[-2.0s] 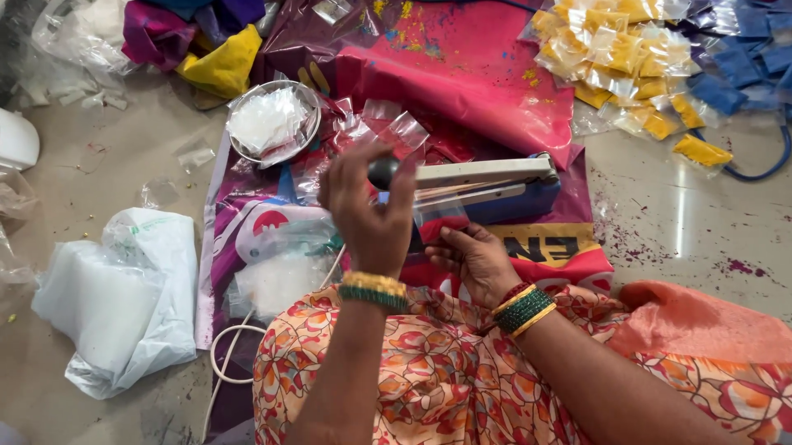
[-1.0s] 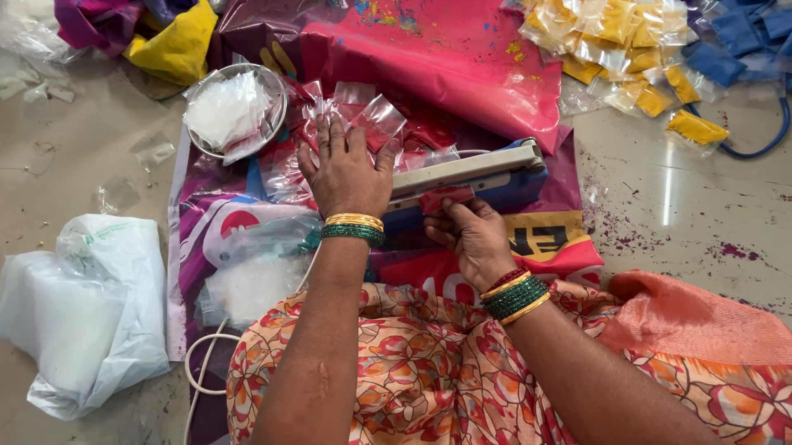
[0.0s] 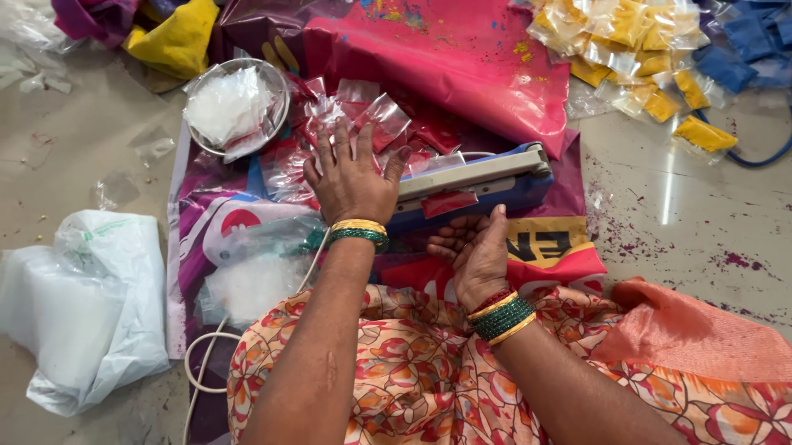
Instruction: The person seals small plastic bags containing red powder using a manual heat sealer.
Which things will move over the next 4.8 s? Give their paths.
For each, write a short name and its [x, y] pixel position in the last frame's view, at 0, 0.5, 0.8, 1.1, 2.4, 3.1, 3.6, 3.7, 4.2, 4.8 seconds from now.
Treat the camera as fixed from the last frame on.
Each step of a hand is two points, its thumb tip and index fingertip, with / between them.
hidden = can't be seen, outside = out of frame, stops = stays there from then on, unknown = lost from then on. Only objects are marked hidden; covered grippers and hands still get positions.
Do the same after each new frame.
blue heat sealer with grey lever: [460, 180] [452, 189] [446, 198] stops
small clear bag of red powder: [449, 201] [446, 210] [442, 211] [444, 216] [450, 283] [439, 275] [439, 272] [437, 272] [336, 289] hidden
left hand: [405, 150]/[362, 123] [400, 152]/[357, 109] [400, 311]/[387, 286] [409, 281]/[414, 279] [444, 293]/[442, 290] [430, 282]/[432, 280] [428, 282]/[434, 282] [427, 277]/[429, 275] [322, 273]/[318, 277] [372, 253]/[369, 276]
right hand: [506, 208]/[458, 222] [465, 211]/[449, 220] [450, 212]/[443, 220] [455, 213]/[449, 214] [463, 289]/[461, 285] [452, 289]/[448, 286] [455, 280]/[453, 276] [455, 277]/[451, 273] [455, 269]/[454, 269] [442, 278]/[444, 277]

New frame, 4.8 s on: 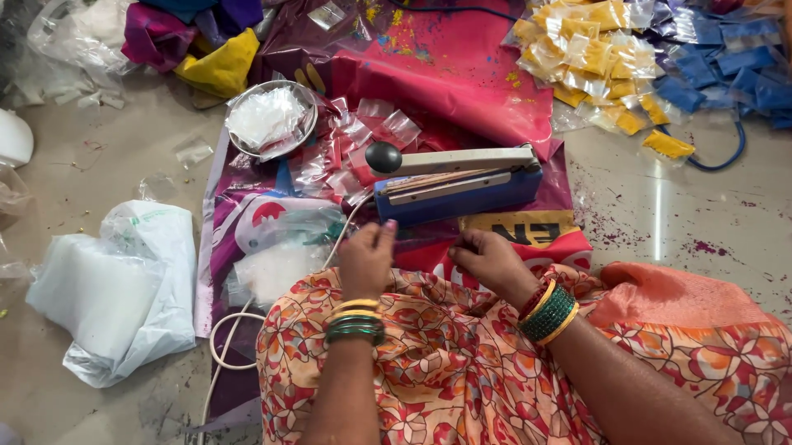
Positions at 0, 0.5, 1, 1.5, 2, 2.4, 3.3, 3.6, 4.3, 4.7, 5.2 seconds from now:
blue heat sealer with grey lever: [455, 173] [455, 173] [455, 173] [455, 173] [455, 173] [455, 173] [455, 173] [455, 173] [455, 173] [455, 173] [473, 177]
small clear bag of red powder: hidden [469, 56] [469, 56] [480, 66] [501, 264] [491, 260] [475, 254] [461, 254] [455, 245] [441, 239] [448, 220]
left hand: [391, 224]/[386, 247] [470, 274]/[467, 263] [478, 267]/[471, 265] [482, 269]/[472, 268] [496, 288]/[488, 223] [488, 276]/[491, 265] [454, 246]/[463, 249] [445, 240]/[452, 243] [437, 237]/[451, 239] [402, 234]/[396, 232] [450, 120]/[416, 106]
right hand: [453, 251]/[453, 253] [491, 197]/[496, 207] [491, 97]/[489, 78] [495, 73]/[485, 51] [515, 250]/[513, 242] [488, 259]/[496, 252] [483, 260]/[496, 223] [466, 264]/[468, 252] [462, 261]/[463, 254] [455, 246]/[457, 241] [455, 219]/[455, 216]

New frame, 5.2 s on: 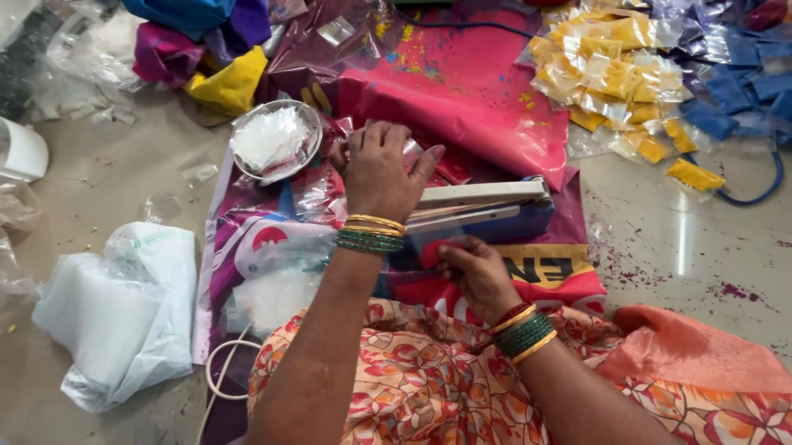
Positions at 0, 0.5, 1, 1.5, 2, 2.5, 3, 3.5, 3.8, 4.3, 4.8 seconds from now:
small clear bag of red powder: [442, 247] [448, 231] [458, 227] [453, 227] [453, 227] [452, 231] [430, 286] [418, 311] [407, 290] [416, 297] [417, 290]
left hand: [439, 151]/[405, 134] [437, 158]/[399, 145] [426, 169]/[390, 141] [411, 176]/[385, 155] [416, 182]/[383, 157] [371, 257]/[361, 245] [420, 287]/[419, 286] [403, 301]/[400, 307] [399, 300]/[397, 297] [415, 298]/[415, 292] [417, 298]/[417, 293]
right hand: [449, 246]/[450, 242] [450, 231]/[452, 228] [460, 226]/[465, 220] [488, 219]/[468, 224] [487, 226]/[462, 232] [472, 228]/[467, 225] [437, 300]/[431, 288] [435, 307]/[430, 304] [424, 311]/[420, 300] [433, 298]/[426, 288] [435, 295]/[436, 290]

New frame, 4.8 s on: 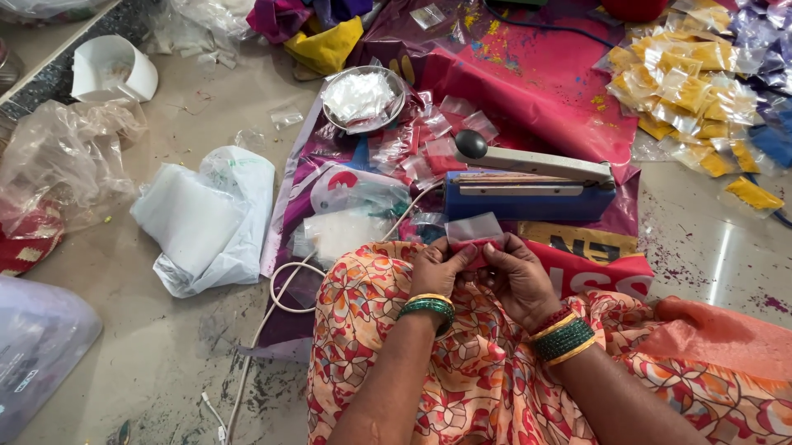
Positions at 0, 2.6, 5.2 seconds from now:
stack of translucent plastic bags: [188, 218] [118, 143] hidden
left hand: [474, 248]/[473, 244] [14, 129]/[15, 128] outside
right hand: [492, 247]/[492, 244] [404, 400]/[398, 346] outside

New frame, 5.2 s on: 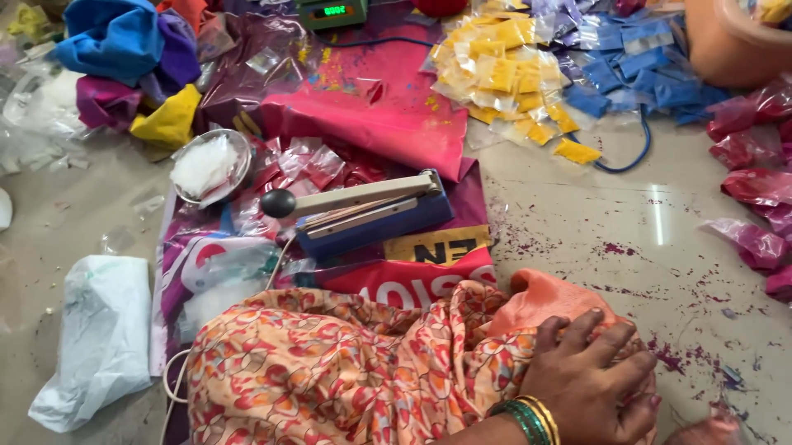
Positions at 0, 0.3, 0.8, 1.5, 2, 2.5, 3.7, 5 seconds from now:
small clear bag of red powder: [370, 90] [370, 90] [370, 90] [367, 97] [409, 312] [391, 301] [388, 289] [382, 291]
left hand: [649, 404]/[641, 362] [611, 426]/[602, 372] [400, 320]/[411, 308] [403, 324]/[419, 309] [399, 343]/[399, 281] [392, 311]/[398, 283] [371, 289]/[377, 273] [380, 296]/[376, 295]
right hand: [703, 234]/[706, 201] [511, 256]/[515, 236] [419, 141]/[424, 132] [375, 95]/[381, 91] [411, 286]/[420, 284] [392, 283]/[387, 276] [391, 289]/[389, 283] [391, 286]/[389, 284]

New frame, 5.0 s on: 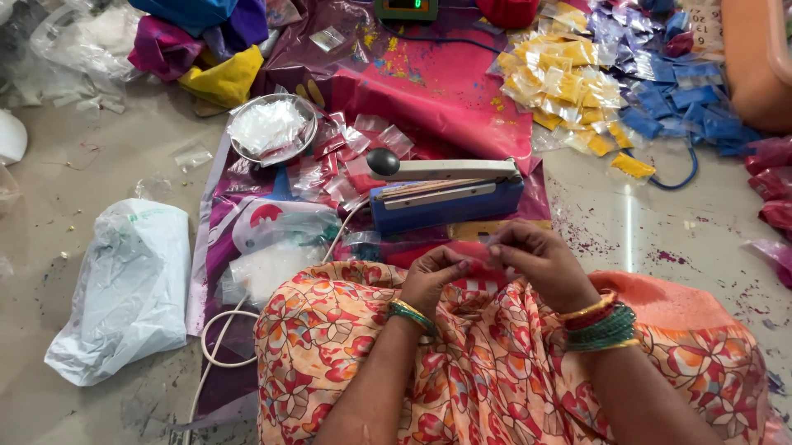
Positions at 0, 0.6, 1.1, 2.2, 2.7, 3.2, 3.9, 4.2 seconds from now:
small clear bag of red powder: [474, 256] [476, 249] [457, 242] [439, 208] [448, 201] [452, 199] stops
left hand: [465, 262]/[461, 261] [460, 257]/[456, 258] [441, 247]/[437, 247] [421, 130]/[398, 114] [411, 140]/[379, 133] [396, 151]/[378, 138] [404, 141]/[379, 143] [410, 147]/[380, 145]
right hand: [497, 247]/[493, 246] [496, 241]/[491, 237] [478, 254]/[478, 242] [447, 212]/[447, 211] [456, 199]/[455, 198] [460, 194]/[458, 195] [502, 194]/[468, 207] [500, 195]/[465, 208]

